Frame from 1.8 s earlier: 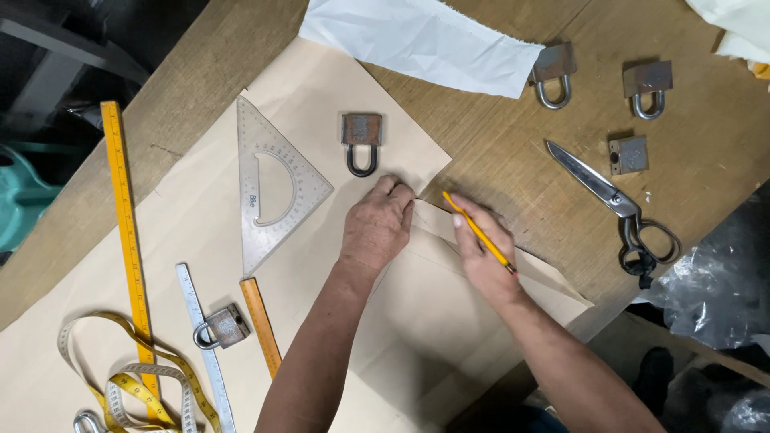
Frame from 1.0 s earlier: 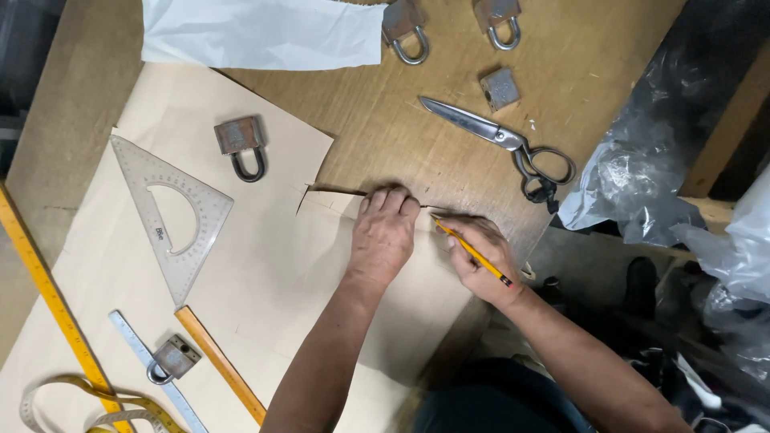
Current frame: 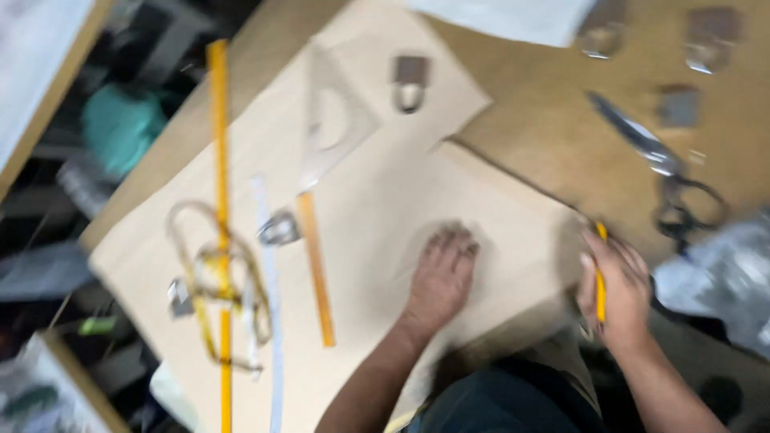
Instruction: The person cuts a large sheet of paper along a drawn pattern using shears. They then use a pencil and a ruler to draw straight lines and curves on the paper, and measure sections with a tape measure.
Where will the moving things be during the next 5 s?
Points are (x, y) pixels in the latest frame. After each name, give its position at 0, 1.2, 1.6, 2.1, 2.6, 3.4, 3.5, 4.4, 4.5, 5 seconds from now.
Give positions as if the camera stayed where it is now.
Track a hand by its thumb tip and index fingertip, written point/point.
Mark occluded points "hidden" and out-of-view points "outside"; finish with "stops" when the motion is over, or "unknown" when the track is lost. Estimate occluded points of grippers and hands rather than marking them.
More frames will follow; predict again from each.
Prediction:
yellow pencil: (600, 274) (592, 274) (611, 273) (602, 253) (590, 245) (588, 251) stops
short orange ruler: (318, 269) (318, 269) (494, 229) (503, 224) (508, 226) (517, 223) (520, 224) (532, 229) (534, 228) (539, 233)
left hand: (468, 264)/(474, 249) (506, 327)/(494, 306) (534, 278)/(524, 222) (534, 265)/(541, 206) (531, 263)/(544, 208) (529, 263)/(544, 208) (530, 264)/(544, 208) (538, 274)/(542, 217) (539, 275)/(541, 218) (547, 283)/(539, 225)
right hand: (588, 260)/(583, 233) (568, 271)/(572, 238) (586, 269)/(590, 239) (587, 242)/(579, 221) (578, 233)/(572, 215) (575, 239)/(565, 222) (575, 238)/(565, 221) (575, 246)/(561, 230) stops

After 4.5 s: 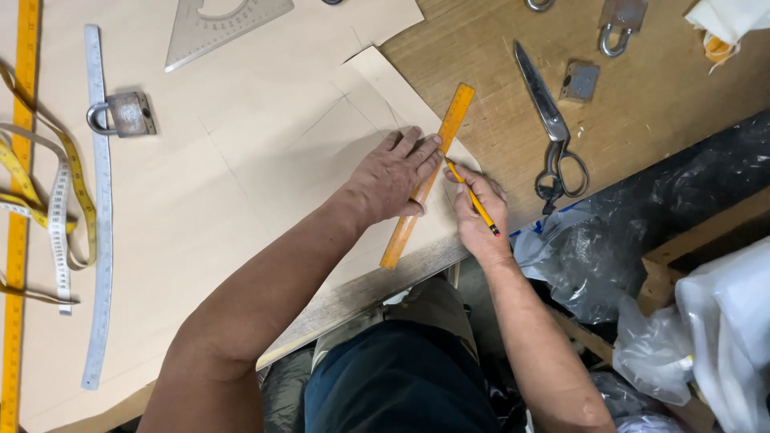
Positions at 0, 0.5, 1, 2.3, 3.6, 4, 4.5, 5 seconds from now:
yellow pencil: (473, 197) (475, 198) (476, 200) (484, 207) (552, 277) (467, 287) (342, 294) (234, 271)
short orange ruler: (427, 176) (429, 184) (431, 193) (443, 208) (445, 222) (425, 220) (298, 205) (284, 205)
left hand: (422, 213)/(437, 155) (429, 222)/(434, 162) (434, 227)/(433, 169) (456, 240)/(438, 185) (469, 250)/(437, 198) (403, 274)/(388, 248) (258, 265)/(263, 242) (188, 285)/(206, 278)
right hand: (462, 186)/(453, 167) (462, 188)/(451, 171) (464, 191)/(451, 175) (469, 200)/(454, 188) (523, 276)/(506, 270) (443, 289)/(437, 295) (331, 305)/(339, 296) (287, 236)/(328, 186)

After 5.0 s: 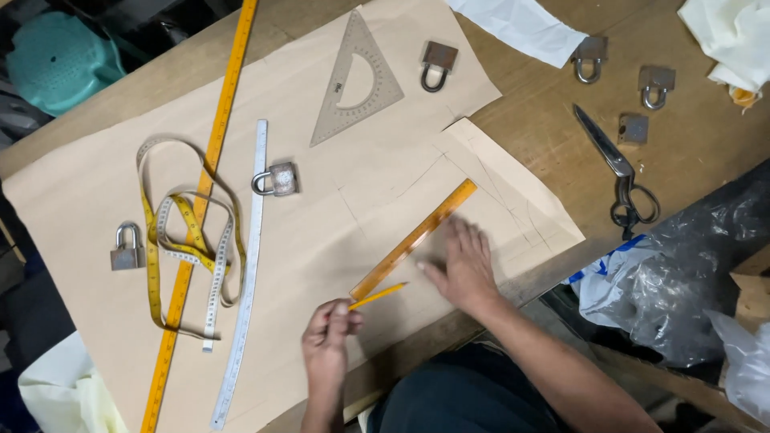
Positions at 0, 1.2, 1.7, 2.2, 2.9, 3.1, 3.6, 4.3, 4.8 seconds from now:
yellow pencil: (377, 296) (361, 252) (358, 222) (444, 129) (336, 270) (376, 301) (494, 268) (514, 265) (455, 177)
short orange ruler: (411, 241) (426, 169) (426, 166) (442, 151) (416, 203) (394, 255) (408, 247) (392, 264) (384, 228)
left hand: (344, 308)/(352, 303) (338, 282)/(343, 264) (338, 249)/(343, 230) (424, 145)/(431, 131) (303, 306)/(318, 278) (351, 337)/(363, 312) (368, 299)/(362, 297) (405, 279)/(369, 255) (397, 234)/(352, 212)
right hand: (414, 267)/(442, 225) (417, 165)/(470, 129) (417, 169)/(472, 130) (421, 171)/(471, 131) (415, 198)/(459, 165) (404, 303)/(410, 275) (474, 261)/(480, 237) (491, 257)/(482, 231) (431, 184)/(420, 179)

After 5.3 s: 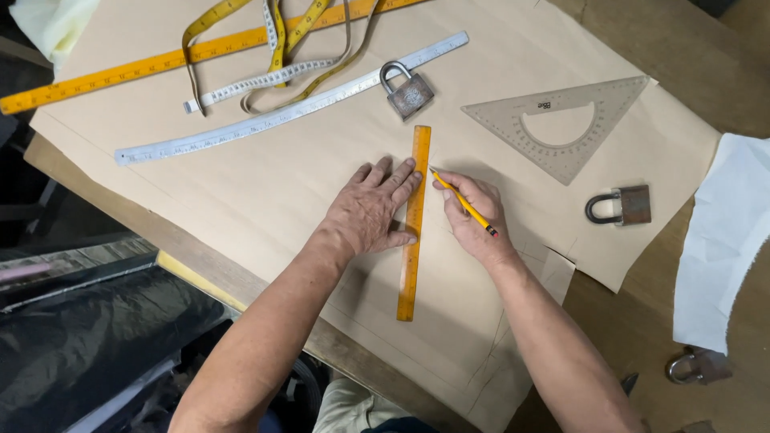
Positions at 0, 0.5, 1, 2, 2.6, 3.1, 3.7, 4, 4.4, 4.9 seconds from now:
yellow pencil: (463, 201) (461, 197) (463, 208) (467, 210) (472, 208) (473, 211) (476, 213) (478, 212) (482, 210) (486, 211)
short orange ruler: (414, 224) (417, 221) (419, 219) (430, 227) (435, 232) (440, 236) (447, 239) (463, 248) (466, 247) (478, 246)
left hand: (414, 242)/(414, 174) (416, 241)/(415, 175) (416, 241)/(416, 174) (428, 252)/(418, 190) (436, 259)/(419, 198) (445, 262)/(422, 204) (453, 266)/(426, 211) (470, 272)/(435, 221) (478, 272)/(438, 224) (493, 267)/(447, 225)
right hand: (447, 192)/(438, 175) (444, 188)/(435, 170) (445, 200)/(433, 183) (449, 204)/(434, 191) (453, 207)/(436, 195) (454, 210)/(438, 198) (456, 215)/(440, 205) (458, 213)/(441, 205) (459, 213)/(443, 207) (462, 216)/(446, 211)

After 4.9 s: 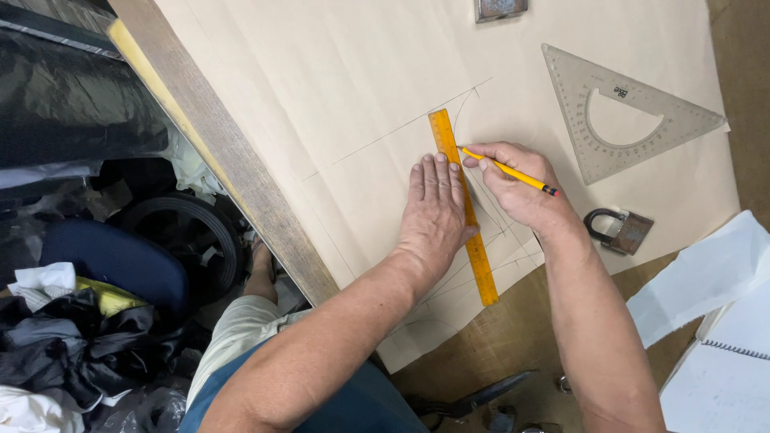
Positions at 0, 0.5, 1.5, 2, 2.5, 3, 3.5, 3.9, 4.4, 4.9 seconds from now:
yellow pencil: (509, 171) (512, 173) (543, 267) (443, 325) (383, 267) (387, 244) (367, 215) (364, 226) stops
short orange ruler: (464, 207) (470, 209) (404, 217) (356, 185) (300, 81) (317, 151) (325, 166) stops
left hand: (476, 231)/(455, 168) (487, 231)/(457, 173) (421, 237)/(381, 174) (367, 210)/(374, 138) (309, 101)/(326, 34) (306, 182)/(339, 130) outside outside (292, 46)/(309, 48) (309, 126)/(304, 129)
right hand: (481, 165)/(467, 151) (485, 170)/(471, 157) (527, 252)/(528, 227) (446, 312)/(462, 290) (363, 275)/(363, 296) (369, 253)/(373, 277) (354, 230)/(360, 246) (326, 226)/(330, 243) (281, 93)/(278, 96) (345, 208)/(340, 209)

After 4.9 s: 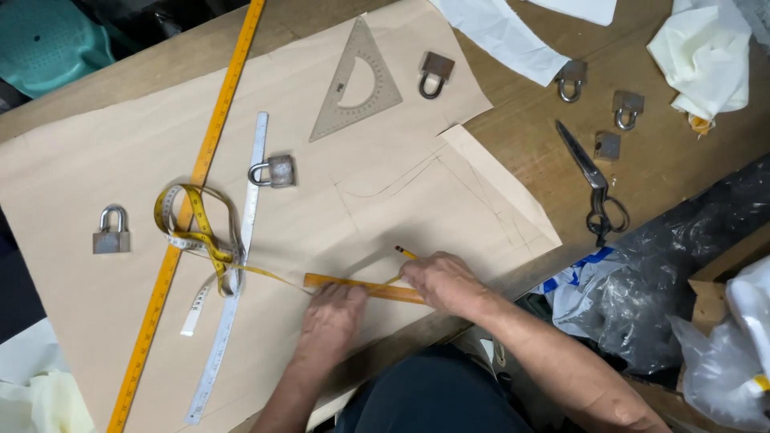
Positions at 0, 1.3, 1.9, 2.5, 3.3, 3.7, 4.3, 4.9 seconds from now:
yellow and white tape measure: (211, 238) (236, 229) (232, 232) (230, 235) (229, 237) (225, 243) stops
left hand: (353, 299)/(355, 303) (419, 170)/(417, 173) (417, 176)/(416, 177) (416, 178)/(416, 180) (379, 211)/(380, 206) (368, 210)/(369, 208) (351, 213)/(352, 213) (337, 203)/(341, 199)
right hand: (410, 277)/(411, 281) (458, 182)/(452, 176) (458, 177)/(453, 174) (458, 171)/(454, 168) (434, 162)/(429, 163) (431, 164)/(427, 160) (392, 193)/(388, 191) (390, 195)/(386, 190)

